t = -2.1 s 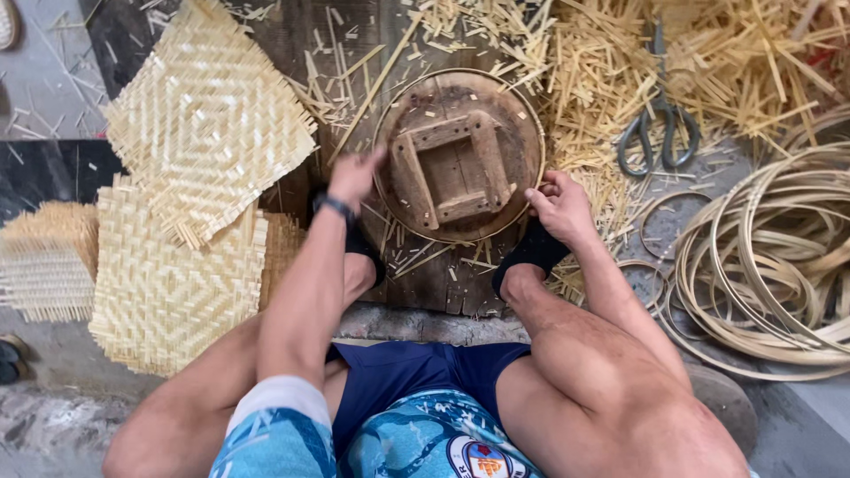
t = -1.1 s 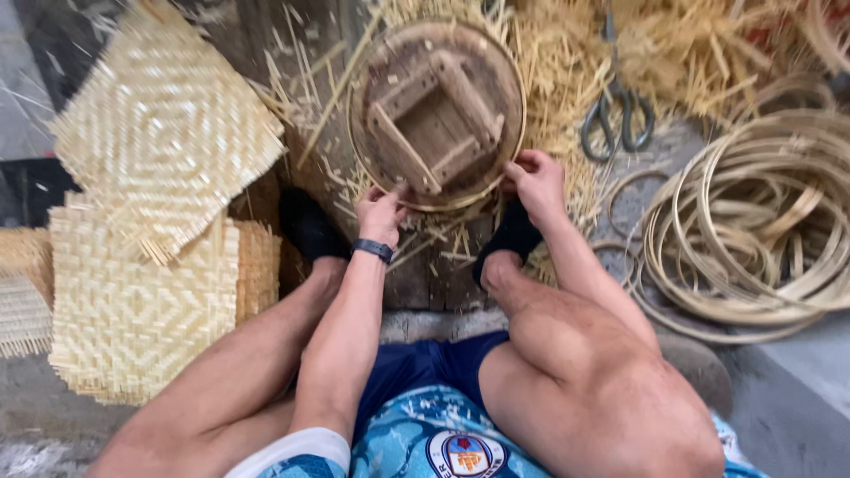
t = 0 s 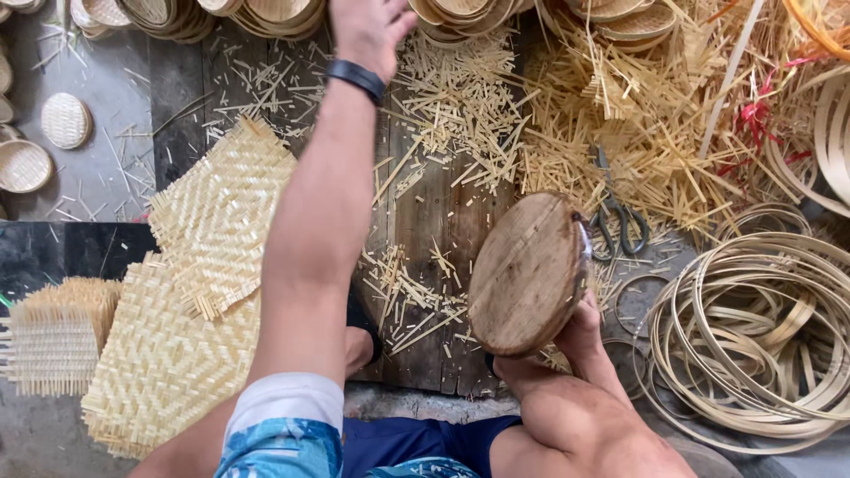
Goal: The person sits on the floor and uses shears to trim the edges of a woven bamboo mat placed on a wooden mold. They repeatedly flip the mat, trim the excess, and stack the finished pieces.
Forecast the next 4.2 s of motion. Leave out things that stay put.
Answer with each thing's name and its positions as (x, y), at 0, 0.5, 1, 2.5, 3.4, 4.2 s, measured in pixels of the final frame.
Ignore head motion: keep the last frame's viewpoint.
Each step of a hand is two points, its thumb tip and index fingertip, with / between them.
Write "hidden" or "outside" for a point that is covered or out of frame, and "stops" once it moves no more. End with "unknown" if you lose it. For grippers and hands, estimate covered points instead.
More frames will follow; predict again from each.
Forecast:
round wooden mold: (529, 274) (475, 210) (450, 205) (450, 205) (450, 205) hidden
woven bamboo mat: (223, 215) (239, 214) (254, 167) (456, 203) (503, 226) (457, 200)
left hand: outside (311, 261)/(280, 211) (286, 170)/(288, 178) (369, 225)/(360, 203) (478, 294)/(477, 290) (380, 224)/(368, 210)
right hand: (566, 296)/(552, 277) (538, 227)/(502, 214) (511, 266)/(500, 279) (550, 237)/(561, 217) (465, 262)/(465, 222) (664, 297)/(705, 282)

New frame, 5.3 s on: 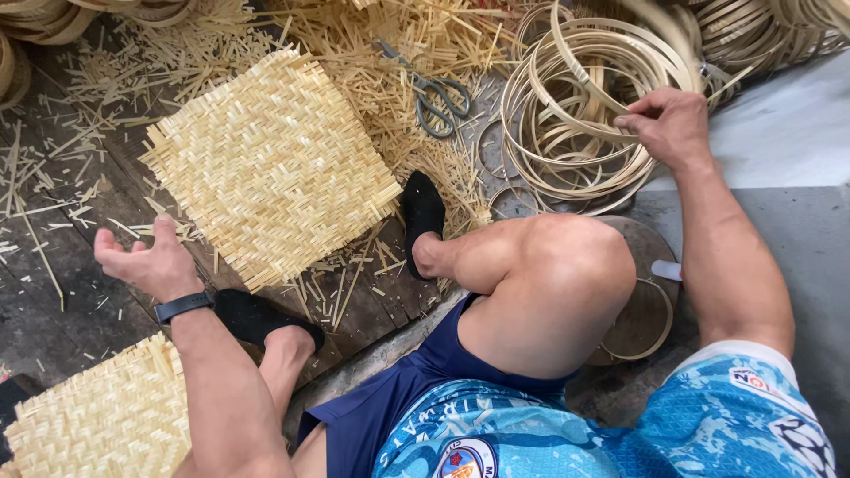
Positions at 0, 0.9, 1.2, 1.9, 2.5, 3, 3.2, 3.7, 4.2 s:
woven bamboo mat: (271, 167) (271, 167) (271, 167) (271, 167) (271, 167) (271, 167) (271, 167) (271, 144) (273, 141)
bamboo hoop: (624, 60) (260, 143) (226, 147) (267, 169) (276, 166) (278, 171) (271, 167) (279, 159) (279, 159)
left hand: (166, 219)/(103, 228) (102, 180)/(142, 193) (107, 203)/(131, 193) (199, 213)/(189, 214) (216, 215)/(207, 217) (217, 214)/(211, 217) (199, 186)/(179, 185) (215, 83)/(209, 79) (223, 84)/(222, 80)
right hand: (619, 121)/(627, 112) (305, 4)/(301, 35) (299, 66)/(296, 61) (323, 113)/(315, 101) (343, 121)/(343, 115) (342, 124)/(344, 114) (328, 141)/(323, 120) (295, 243)/(264, 201) (258, 167)/(235, 146)

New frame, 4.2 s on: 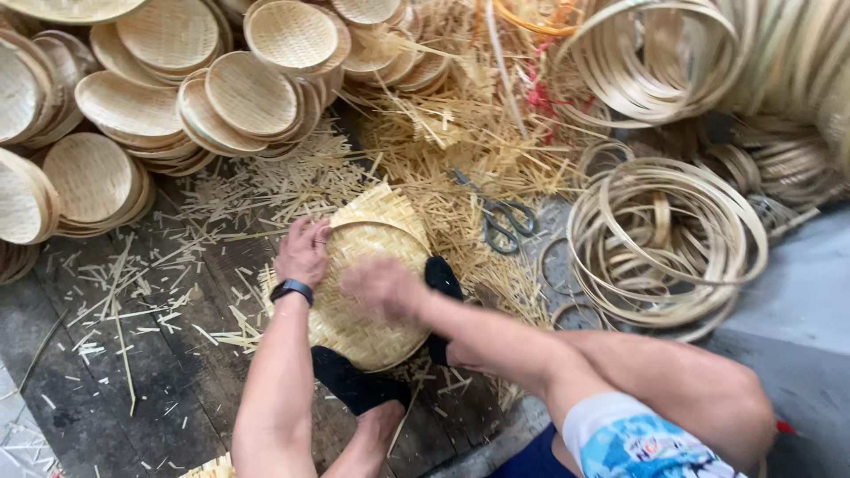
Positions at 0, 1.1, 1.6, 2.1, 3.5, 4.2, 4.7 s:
woven bamboo mat: (365, 283) (359, 300) (360, 298) (361, 300) (367, 299) (356, 293) (346, 284)
bamboo hoop: (365, 295) (359, 300) (361, 298) (361, 300) (367, 299) (356, 293) (346, 287)
left hand: (329, 232)/(325, 226) (323, 224)/(317, 242) (323, 223)/(318, 243) (270, 285)/(276, 298) (278, 302)/(293, 312) (278, 326)/(291, 327) (255, 331)/(264, 313)
right hand: (352, 310)/(336, 291) (379, 218)/(397, 233) (349, 214)/(366, 223) (281, 263)/(327, 257) (315, 313)/(302, 285) (452, 298)/(453, 275) (432, 227)/(414, 236)

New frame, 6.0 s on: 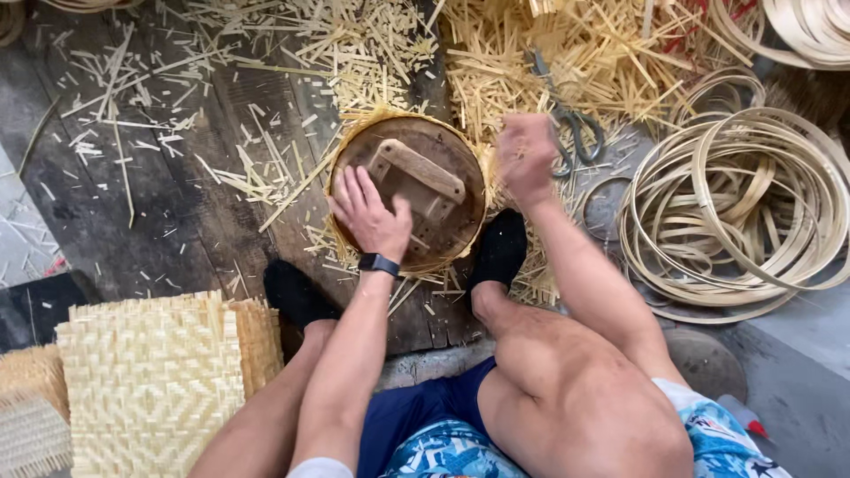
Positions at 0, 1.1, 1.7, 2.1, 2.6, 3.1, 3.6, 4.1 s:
round wooden mold: (408, 191) (391, 192) (380, 187) (380, 188) (383, 185) (391, 191) (378, 185) (385, 182)
woven bamboo mat: (408, 191) (391, 192) (380, 187) (380, 188) (383, 185) (391, 191) (378, 185) (385, 182)
bamboo hoop: (408, 191) (391, 192) (380, 187) (380, 188) (383, 185) (391, 191) (378, 185) (385, 182)
metal shears: (564, 119) (620, 85) (494, 188) (486, 166) (491, 150) (461, 132) (465, 130) (477, 136)
left hand: (400, 194)/(359, 161) (445, 202)/(388, 153) (436, 208)/(396, 157) (439, 208)/(397, 157) (429, 220)/(413, 163) (425, 237)/(429, 179) (443, 183)/(387, 166) (445, 202)/(398, 166)
right hand: (503, 135)/(503, 122) (600, 100)/(621, 103) (493, 211)/(514, 184) (502, 173)/(512, 162) (493, 150)/(512, 135) (478, 137)/(501, 124) (479, 149)/(499, 119) (486, 137)/(500, 126)

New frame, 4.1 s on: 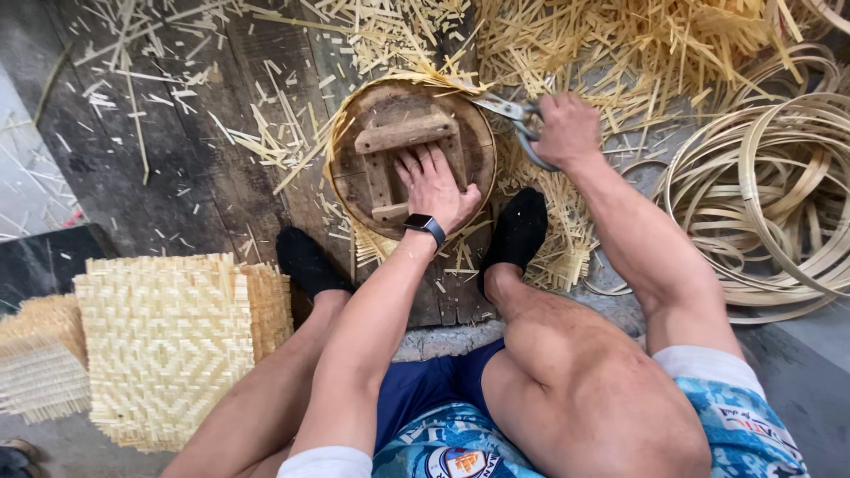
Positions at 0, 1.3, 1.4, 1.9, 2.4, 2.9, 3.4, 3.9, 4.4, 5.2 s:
metal shears: (515, 117) (516, 153) (519, 157) (505, 135) (496, 122) (492, 115) (503, 121) (515, 115) (519, 117) (502, 110)
left hand: (472, 186)/(428, 142) (452, 214)/(437, 162) (456, 195)/(419, 145) (471, 174)/(403, 133) (469, 185)/(409, 134) (466, 194)/(420, 132) (456, 198)/(424, 132) (442, 210)/(447, 147) (447, 208)/(432, 155) (459, 201)/(426, 146)
right hand: (525, 119)/(542, 108) (528, 178)/(552, 162) (531, 178)/(548, 171) (523, 161)/(542, 135) (517, 139)/(536, 126) (503, 143)/(531, 112) (525, 127)/(538, 124) (525, 117)/(544, 110) (537, 116)/(552, 115) (518, 110)/(534, 106)

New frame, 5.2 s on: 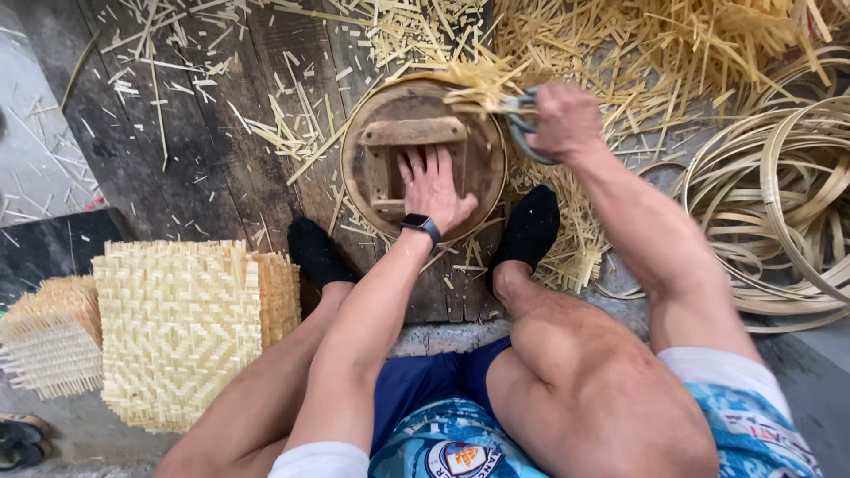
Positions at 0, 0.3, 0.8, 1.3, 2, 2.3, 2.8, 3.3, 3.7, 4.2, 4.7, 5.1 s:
round wooden mold: (424, 158) (427, 161) (423, 167) (425, 167) (437, 165) (430, 157) (428, 162) (436, 144) (426, 124) (434, 128) (418, 107) (463, 140)
woven bamboo mat: (424, 158) (427, 161) (423, 167) (425, 167) (437, 165) (430, 157) (428, 162) (436, 144) (427, 126) (434, 129) (388, 114) (391, 69)
bamboo hoop: (424, 158) (427, 161) (423, 167) (425, 167) (437, 165) (430, 157) (428, 162) (436, 144) (427, 126) (434, 129) (397, 113) (395, 71)
metal shears: (515, 109) (504, 101) (505, 103) (623, 87) stops
left hand: (469, 199)/(437, 142) (465, 210)/(445, 148) (441, 230)/(450, 167) (446, 174)/(432, 173) (462, 95)/(454, 83) (416, 87)/(406, 88) (357, 127)/(348, 128) (362, 174)/(367, 196) (418, 206)/(420, 210) (381, 188)/(385, 187) (371, 174)/(353, 162) (382, 137)/(352, 90)
right hand: (532, 109)/(548, 106) (518, 109)/(543, 97) (514, 115)/(547, 99) (608, 112)/(636, 102) (499, 156)/(509, 157) (499, 160)/(510, 156) (500, 168)/(507, 163) (509, 153)/(516, 150) (504, 146)/(515, 143) (510, 138)/(514, 130) (399, 142)/(413, 101) (493, 139)/(478, 109)

